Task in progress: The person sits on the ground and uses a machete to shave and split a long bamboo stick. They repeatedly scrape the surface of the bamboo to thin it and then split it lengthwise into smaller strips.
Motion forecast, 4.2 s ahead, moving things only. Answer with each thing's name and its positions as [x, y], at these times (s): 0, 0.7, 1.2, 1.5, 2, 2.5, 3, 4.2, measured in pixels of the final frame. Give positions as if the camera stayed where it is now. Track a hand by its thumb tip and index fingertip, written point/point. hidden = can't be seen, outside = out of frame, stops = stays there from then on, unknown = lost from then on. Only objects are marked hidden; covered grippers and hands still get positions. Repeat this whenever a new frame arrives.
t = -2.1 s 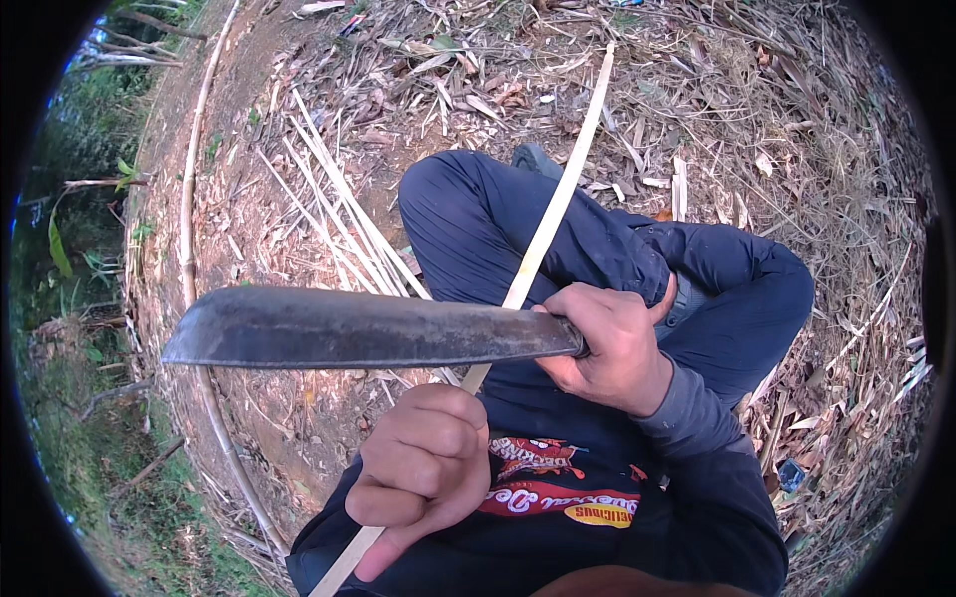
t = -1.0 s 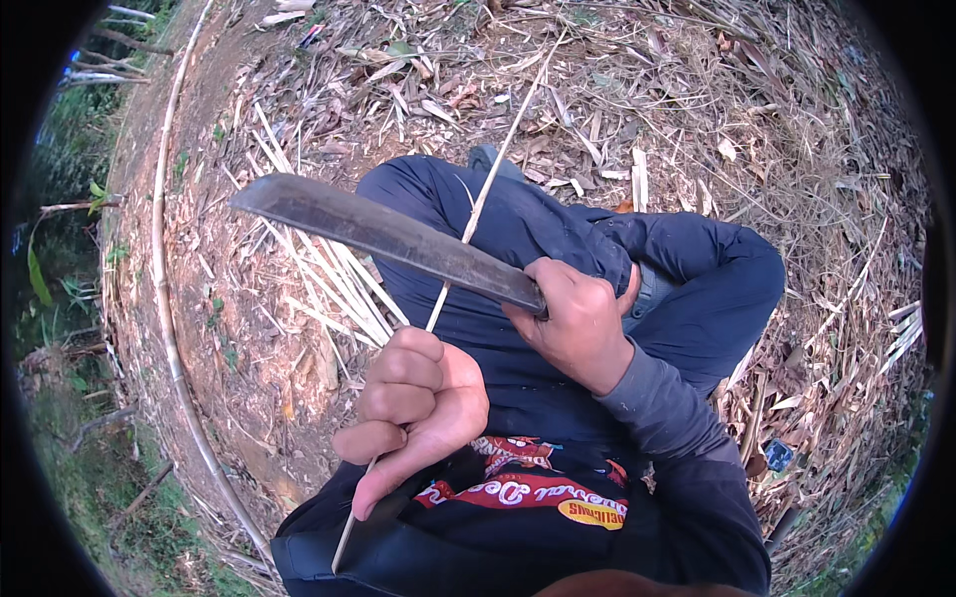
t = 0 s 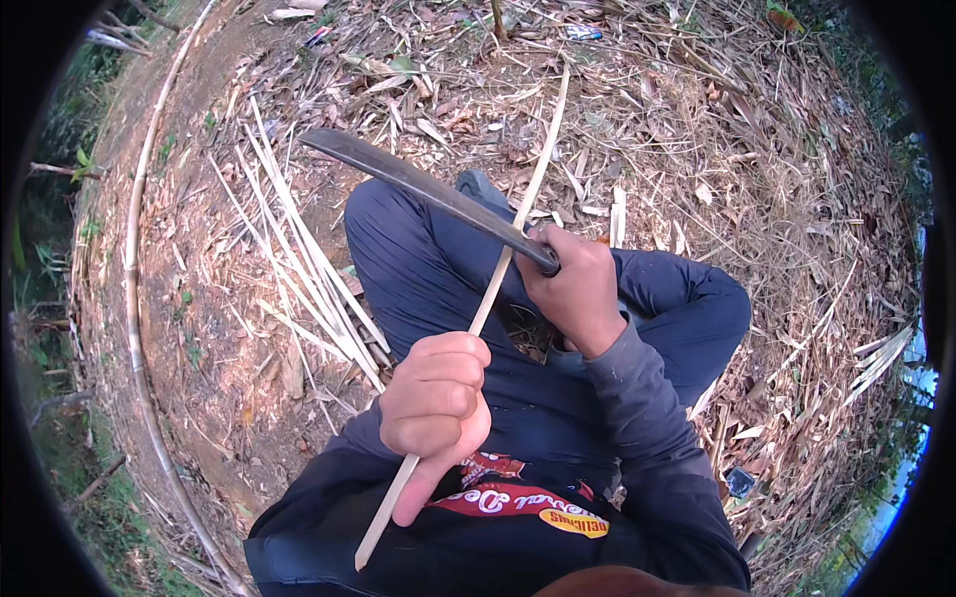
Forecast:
machete: [448, 201] [462, 202] [457, 200] [493, 183] [484, 223] [455, 170] [519, 195] [567, 251]
long flat bamboo strip: [496, 281] [475, 270] [462, 257] [454, 265] [448, 289] [454, 240] [576, 235] [578, 267]
left hand: [393, 529]/[437, 434] [329, 522]/[391, 429] [320, 521]/[375, 425] [368, 526]/[410, 415] [397, 407]/[400, 379] [427, 324]/[439, 344] [529, 303]/[527, 343] [536, 313]/[533, 347]
right hand: [514, 261]/[531, 257] [521, 264]/[538, 259] [510, 256]/[527, 255] [487, 258]/[473, 283] [433, 288]/[423, 294] [426, 290]/[426, 280] [565, 251]/[622, 245] [616, 255]/[652, 233]

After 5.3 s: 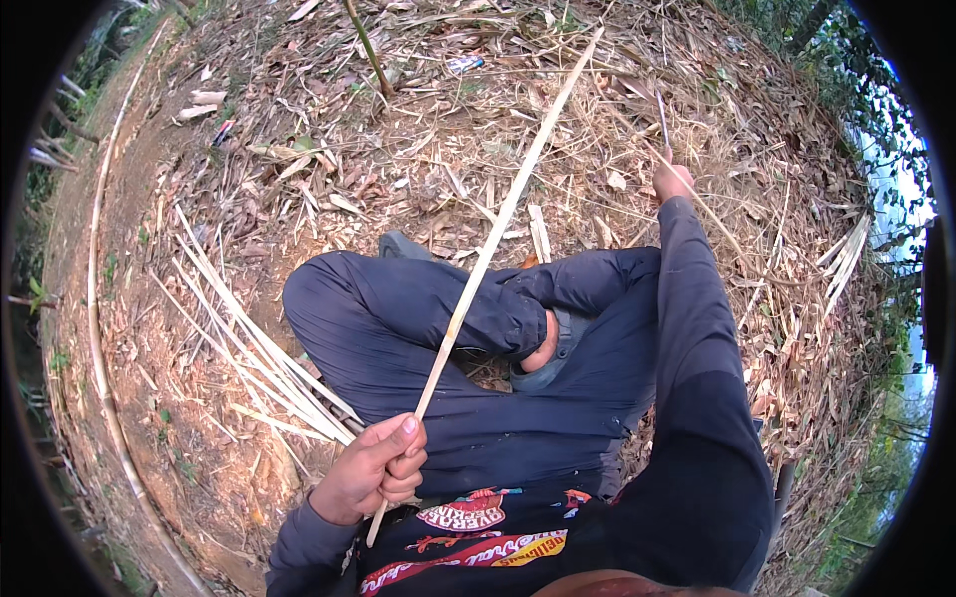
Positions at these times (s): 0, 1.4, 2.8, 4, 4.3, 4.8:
machete: [665, 134] [622, 132] [434, 306] [628, 113] [440, 218] [419, 319]
long flat bamboo strip: [487, 254] [408, 217] [467, 228] [406, 240] [434, 199] [469, 233]
left hand: [406, 416]/[407, 451] [385, 359]/[392, 384] [450, 313]/[457, 345] [364, 390]/[383, 402] [406, 316]/[420, 317] [448, 323]/[459, 335]
right hand: [651, 145]/[655, 173] [624, 161]/[621, 183] [494, 281]/[532, 254] [630, 146]/[617, 176] [495, 255]/[509, 246] [474, 320]/[496, 271]

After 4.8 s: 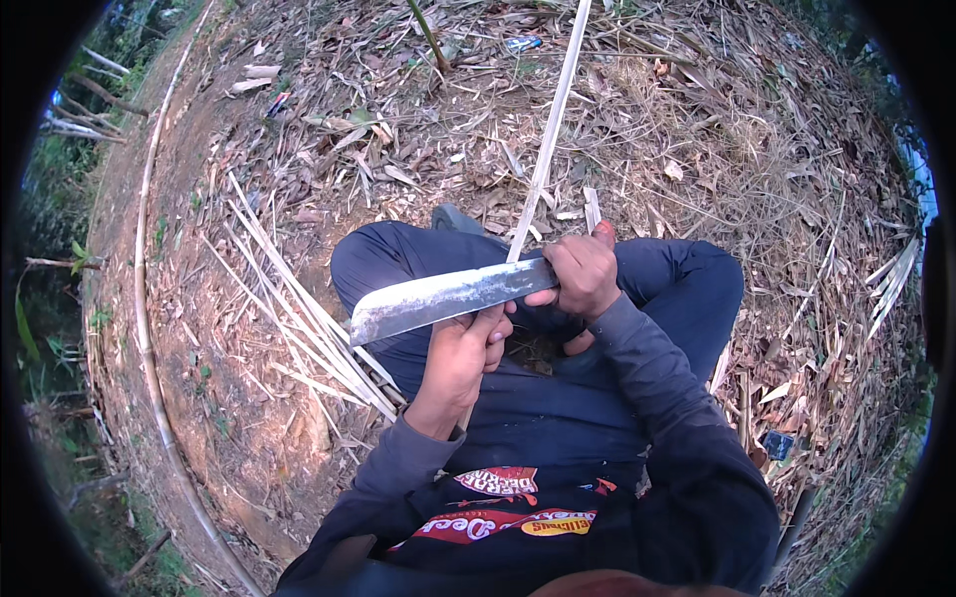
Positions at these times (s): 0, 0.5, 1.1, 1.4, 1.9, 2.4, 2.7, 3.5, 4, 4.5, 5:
machete: [471, 291] [494, 227] [734, 144] [661, 138] [544, 221] [628, 135] [655, 117] [549, 87] [466, 88] [513, 200] [446, 400]
long flat bamboo strip: [529, 209] [526, 202] [313, 214] [319, 186] [385, 191] [335, 190] [346, 209] [710, 224] [391, 221] [412, 288] [493, 326]
thin bamboo sliver: hidden [538, 173] [514, 249] [514, 249] [499, 277] hidden hidden hidden hidden hidden hidden
left hand: [499, 298]/[508, 311] [465, 334]/[474, 355] [277, 397]/[286, 408] [332, 315]/[345, 325] [374, 363]/[379, 367] [385, 343]/[393, 349] [404, 363]/[416, 371] [557, 459]/[565, 447] [480, 406]/[494, 400] [467, 411]/[481, 413] [500, 406]/[511, 401]
right hand: [525, 298]/[553, 252] [556, 227]/[586, 212] [722, 160]/[721, 188] [666, 158]/[679, 185] [594, 244]/[593, 235] [644, 176]/[656, 179] [657, 159]/[668, 152] [594, 138]/[604, 132] [493, 142]/[506, 131] [526, 275]/[522, 288] [500, 406]/[531, 368]

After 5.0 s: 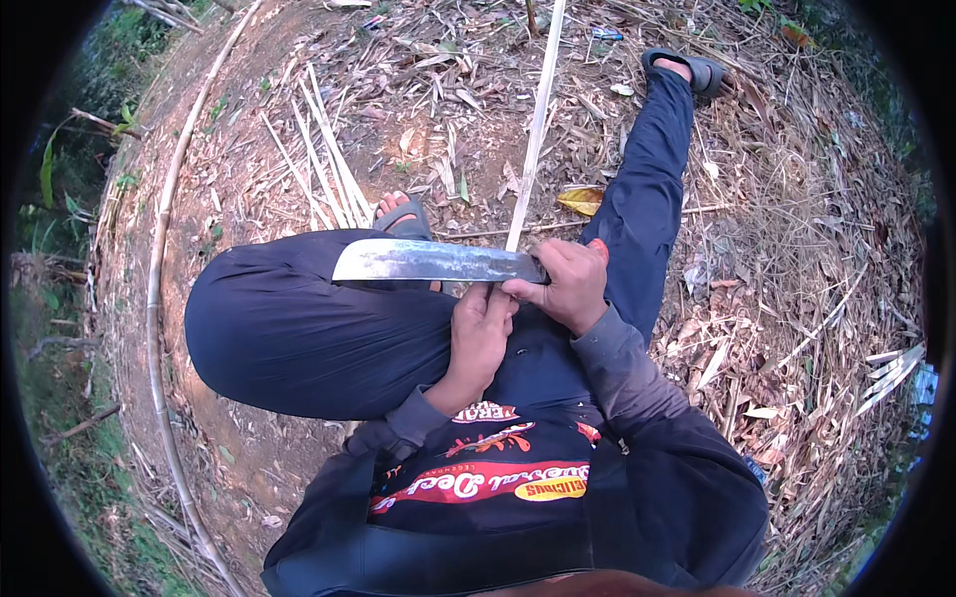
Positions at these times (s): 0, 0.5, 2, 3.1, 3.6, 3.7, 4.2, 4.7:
machete: [456, 263] [482, 247] [569, 82] [536, 159] [500, 169] [495, 166] [554, 143] [609, 172]
long flat bamboo strip: [523, 201] [531, 191] [506, 164] [412, 162] [400, 127] [386, 127] [419, 184] [400, 92]
left hand: [506, 281]/[516, 285] [518, 278]/[529, 282] [492, 295]/[501, 300] [430, 192]/[436, 182] [413, 171]/[420, 148] [385, 158]/[404, 144] [161, 32]/outside unknown
right hand: [506, 283]/[544, 260] [532, 252]/[576, 225] [577, 111]/[579, 145] [501, 267]/[503, 260] [466, 305]/[478, 279] [460, 297]/[474, 275] [502, 268]/[520, 252] [545, 225]/[566, 217]

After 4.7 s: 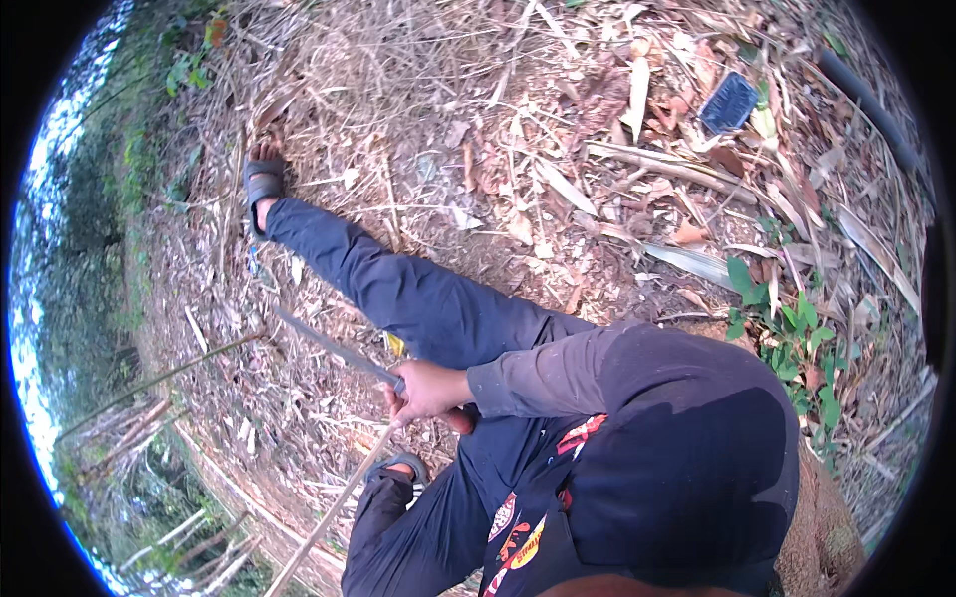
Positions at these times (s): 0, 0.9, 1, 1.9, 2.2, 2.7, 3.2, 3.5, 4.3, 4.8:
machete: [351, 357] [285, 481] [285, 479] [412, 526] [325, 452] [259, 370] [390, 499] [425, 541] [310, 450] [317, 408]
long flat bamboo strip: [306, 548] outside outside [350, 481] [360, 473] [374, 465] [372, 494] [368, 501] [369, 486] [392, 486]
left hand: outside outside outside [406, 516]/[427, 504] [425, 512]/[445, 507] [465, 528]/[486, 526] [442, 529]/[461, 523] [411, 522]/[431, 519] [438, 528]/[466, 532] [473, 540]/[499, 545]
right hand: [398, 424]/[393, 401] [355, 497]/[371, 493] [356, 503]/[371, 487] [419, 506]/[389, 466] [355, 444]/[349, 401] [294, 369]/[311, 333] [405, 479]/[387, 450] [431, 522]/[408, 487] [338, 442]/[331, 398] [327, 393]/[328, 357]

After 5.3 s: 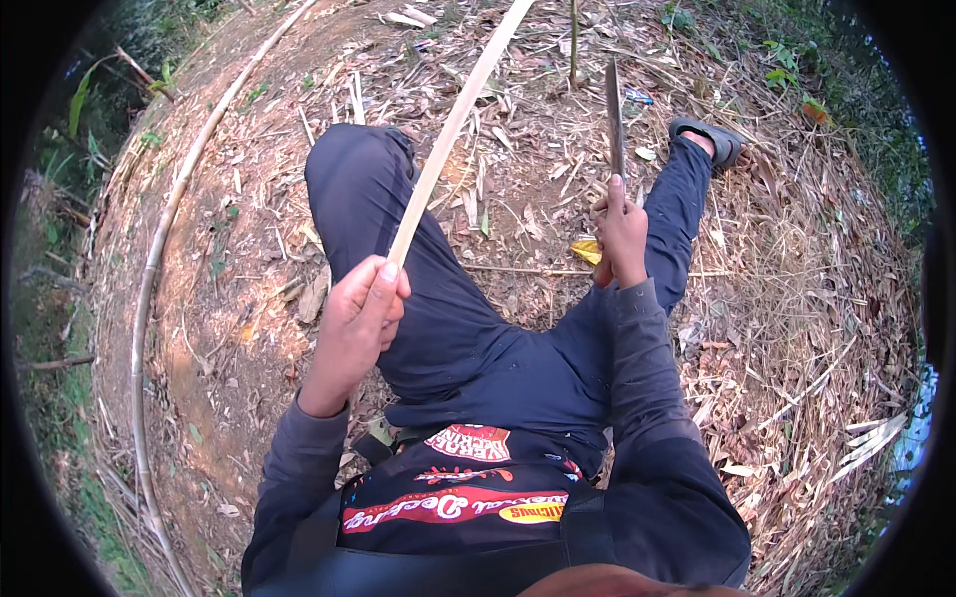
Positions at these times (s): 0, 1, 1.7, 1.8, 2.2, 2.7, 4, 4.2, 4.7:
machete: [615, 137] [548, 167] [572, 200] [599, 202] [669, 216] [694, 219] [698, 162] [539, 202] [429, 303]
long flat bamboo strip: [418, 201] [124, 296] [232, 152] [276, 108] [510, 80] [529, 79] [471, 246] [513, 234] [542, 259]
left hand: [391, 266]/[403, 294] [89, 325]/[100, 299] [148, 315]/[96, 338] [101, 270]/[38, 320] [508, 365]/[492, 334] [557, 369]/[556, 323] [427, 353]/[446, 361] [487, 280]/[507, 282] [513, 319]/[514, 311]
right hand: [614, 180]/[598, 215] [470, 272]/[486, 225] [527, 280]/[535, 290] [552, 269]/[556, 279] [618, 254]/[617, 264] [638, 255]/[635, 263] [647, 220]/[650, 196] [548, 301]/[544, 281] [495, 346]/[534, 307]

